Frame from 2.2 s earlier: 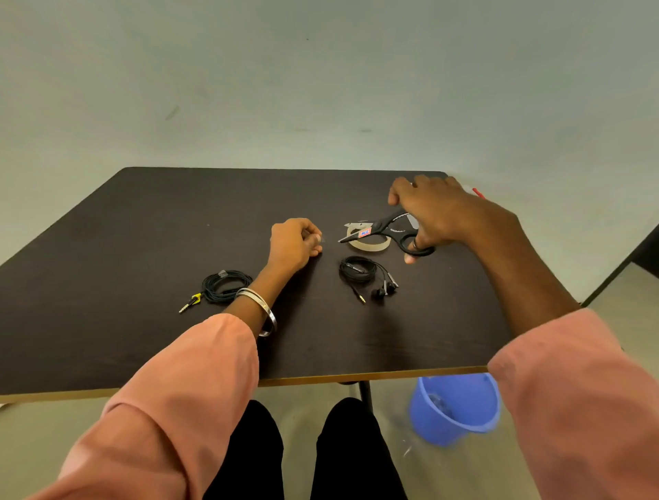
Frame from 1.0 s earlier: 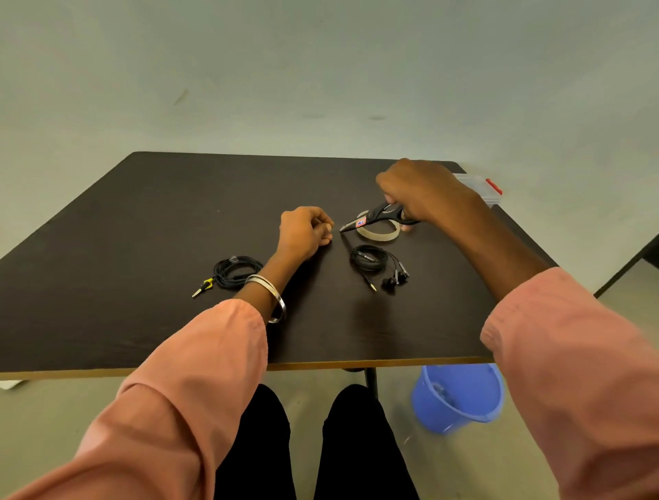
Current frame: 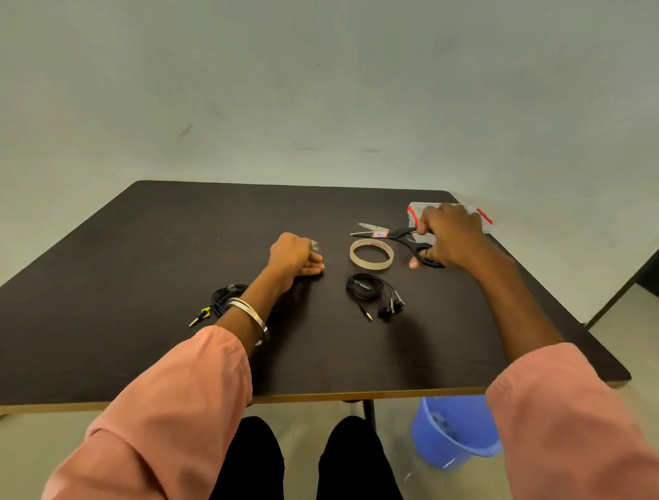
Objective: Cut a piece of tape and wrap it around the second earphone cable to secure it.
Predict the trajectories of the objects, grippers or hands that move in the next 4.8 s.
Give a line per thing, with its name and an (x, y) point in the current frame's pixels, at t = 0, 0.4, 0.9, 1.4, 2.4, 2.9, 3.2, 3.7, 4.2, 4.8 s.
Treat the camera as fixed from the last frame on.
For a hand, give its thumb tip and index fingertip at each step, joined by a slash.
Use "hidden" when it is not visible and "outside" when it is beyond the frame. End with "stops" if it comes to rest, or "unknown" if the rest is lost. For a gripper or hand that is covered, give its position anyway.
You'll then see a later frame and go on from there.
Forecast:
black-handled scissors: (398, 236) (445, 281) (452, 292) stops
small piece of clear tape: (314, 245) (330, 244) (335, 251) (349, 254) (371, 268) (367, 266) stops
left hand: (311, 245)/(316, 251) (320, 252)/(335, 243) (333, 255)/(347, 239) (343, 253)/(353, 239) (364, 273)/(367, 267) (354, 273)/(364, 272) (355, 269)/(362, 269) (347, 263)/(355, 257) (353, 259)/(357, 254) (355, 259)/(360, 263)
right hand: (410, 258)/(419, 230) (439, 302)/(464, 291) (365, 255)/(364, 261) (345, 249)/(346, 250) (379, 253)/(373, 253) (369, 271)/(361, 265) (366, 276)/(363, 257) (368, 291)/(359, 274) (359, 275)/(361, 254) (368, 271)/(366, 246)

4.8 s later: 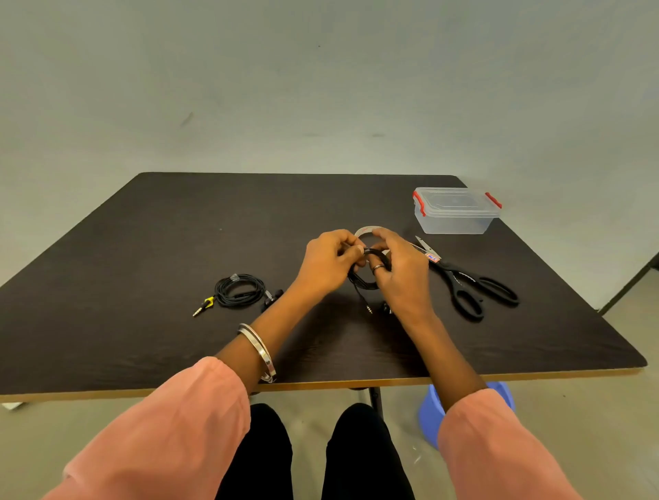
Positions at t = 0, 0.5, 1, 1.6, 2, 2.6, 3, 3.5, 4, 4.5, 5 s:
small piece of clear tape: (367, 250) (365, 251) (362, 252) (355, 256) (359, 259) (356, 258) (355, 258) (353, 257) (358, 271) (346, 280) (346, 279)
coiled black earphones: (367, 270) (365, 271) (362, 273) (356, 274) (357, 278) (358, 279) (356, 277) (353, 278) (359, 286) (349, 294) (349, 294)
left hand: (358, 246)/(363, 250) (356, 250)/(361, 244) (355, 250)/(348, 223) (349, 254)/(343, 240) (351, 258)/(346, 246) (352, 256)/(355, 258) (353, 255)/(352, 250) (345, 255)/(337, 240) (350, 268)/(351, 273) (338, 265)/(332, 271) (356, 216)/(362, 220)
right hand: (372, 259)/(369, 233) (369, 264)/(376, 235) (370, 238)/(378, 231) (361, 260)/(370, 220) (371, 266)/(362, 232) (364, 264)/(360, 251) (373, 272)/(375, 262) (362, 256)/(356, 256) (368, 265)/(367, 259) (387, 265)/(374, 242) (459, 213)/(453, 206)

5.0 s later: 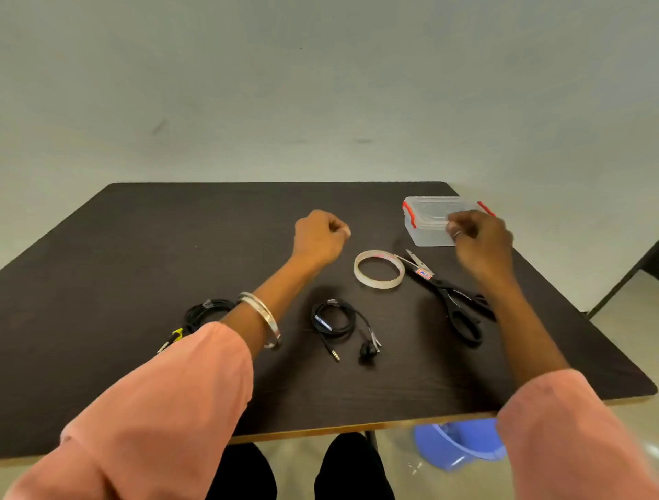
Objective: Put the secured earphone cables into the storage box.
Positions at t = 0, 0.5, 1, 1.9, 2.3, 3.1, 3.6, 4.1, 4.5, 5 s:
coiled black earphones: (335, 320) (335, 320) (335, 320) (335, 320) (335, 320) (335, 320) (335, 320) (339, 315) (334, 309) (304, 210)
coiled black earphones with yellow plug: (209, 315) (209, 315) (209, 315) (209, 315) (209, 315) (209, 315) (209, 315) (215, 318) (217, 316) (197, 224)
clear plastic box with red latches: (439, 229) (447, 227) (346, 219) (268, 265) (266, 264) (252, 260) stops
clear plastic lid: (441, 210) (448, 208) (345, 196) (260, 243) (256, 244) (323, 227) (318, 237) stops
left hand: (343, 231)/(350, 236) (410, 201)/(417, 204) (306, 195)/(304, 196) (210, 258)/(210, 254) (242, 284)/(219, 221) (224, 283)/(200, 229) (224, 281)/(196, 218) (213, 290)/(210, 287) (210, 294)/(197, 301) (190, 204)/(179, 216)
right hand: (453, 227)/(446, 219) (484, 207)/(486, 218) (387, 196)/(393, 205) (326, 247)/(327, 255) (292, 278)/(288, 225) (351, 226)/(354, 233) (359, 229)/(356, 235) (328, 305)/(327, 292) (330, 293)/(332, 294) (303, 193)/(310, 187)

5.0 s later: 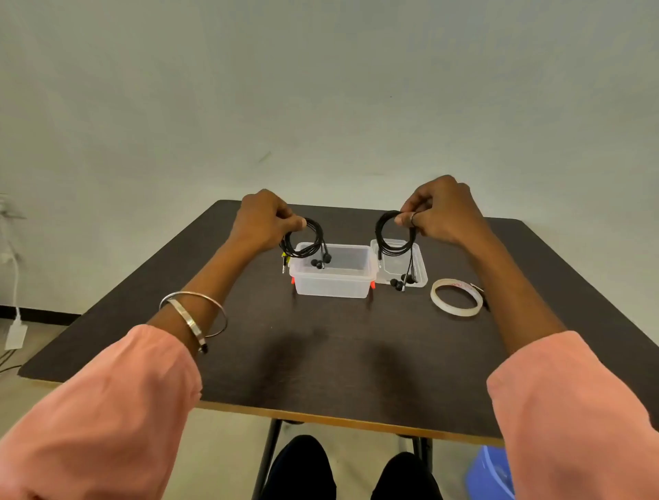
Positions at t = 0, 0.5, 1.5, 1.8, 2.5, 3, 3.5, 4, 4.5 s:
coiled black earphones: (395, 234) (383, 212) (340, 225) (336, 254) (352, 269) (352, 269) (352, 269) (352, 269) hidden
coiled black earphones with yellow plug: (302, 238) (320, 260) (319, 274) (319, 274) (319, 274) (319, 274) (319, 274) (319, 274) hidden
clear plastic lid: (399, 263) (399, 263) (399, 263) (399, 263) (399, 263) (399, 258) (407, 218) (349, 213) (328, 252)
left hand: (303, 221)/(292, 230) (319, 239)/(306, 245) (293, 241)/(301, 242) (290, 244)/(294, 243) (301, 238)/(306, 237) (374, 223)/(370, 239) (390, 181)/(387, 207) (328, 193)/(321, 212) (295, 249)/(293, 262)
right hand: (396, 220)/(403, 215) (387, 197)/(395, 196) (343, 213)/(348, 210) (338, 240)/(344, 239) (350, 246)/(357, 248) (422, 260)/(426, 262) (433, 225)/(434, 202) (374, 231)/(357, 214) (345, 273)/(333, 268)

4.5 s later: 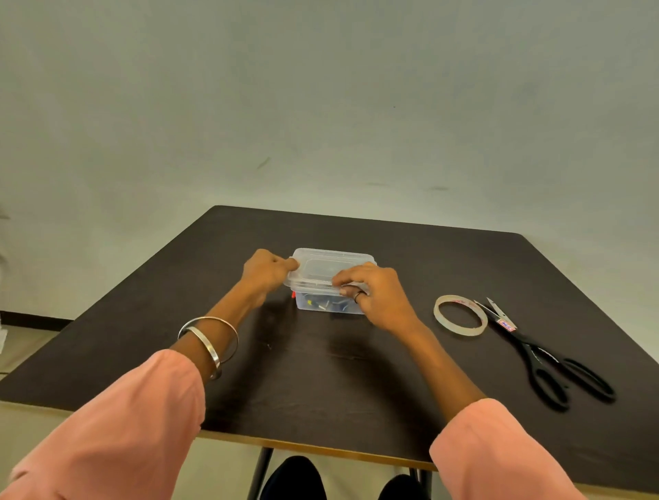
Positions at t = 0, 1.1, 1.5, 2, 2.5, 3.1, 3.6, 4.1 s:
black-handled scissors: (530, 347) (530, 347) (530, 347) (530, 347) (530, 347) (530, 347) (530, 347) (572, 356)
roll of clear tape: (460, 315) (460, 315) (460, 315) (460, 315) (460, 315) (460, 315) (460, 315) (493, 329)
clear plastic box with red latches: (331, 291) (335, 292) (335, 292) (336, 292) (445, 256) (519, 275) (525, 277) (525, 277)
clear plastic lid: (331, 268) (337, 272) (337, 271) (337, 272) (450, 235) (523, 257) (528, 259) (528, 259)
left hand: (295, 262)/(292, 275) (300, 265)/(291, 276) (297, 261)/(297, 275) (293, 260)/(299, 268) (390, 213)/(400, 239) (481, 231)/(474, 253) (476, 320)/(454, 279) (505, 350)/(469, 285)
right hand: (347, 289)/(335, 284) (377, 273)/(380, 285) (376, 270)/(376, 285) (376, 272)/(376, 274) (490, 246)/(493, 243) (558, 271)/(557, 264) (530, 307)/(541, 302) (540, 340)/(556, 352)

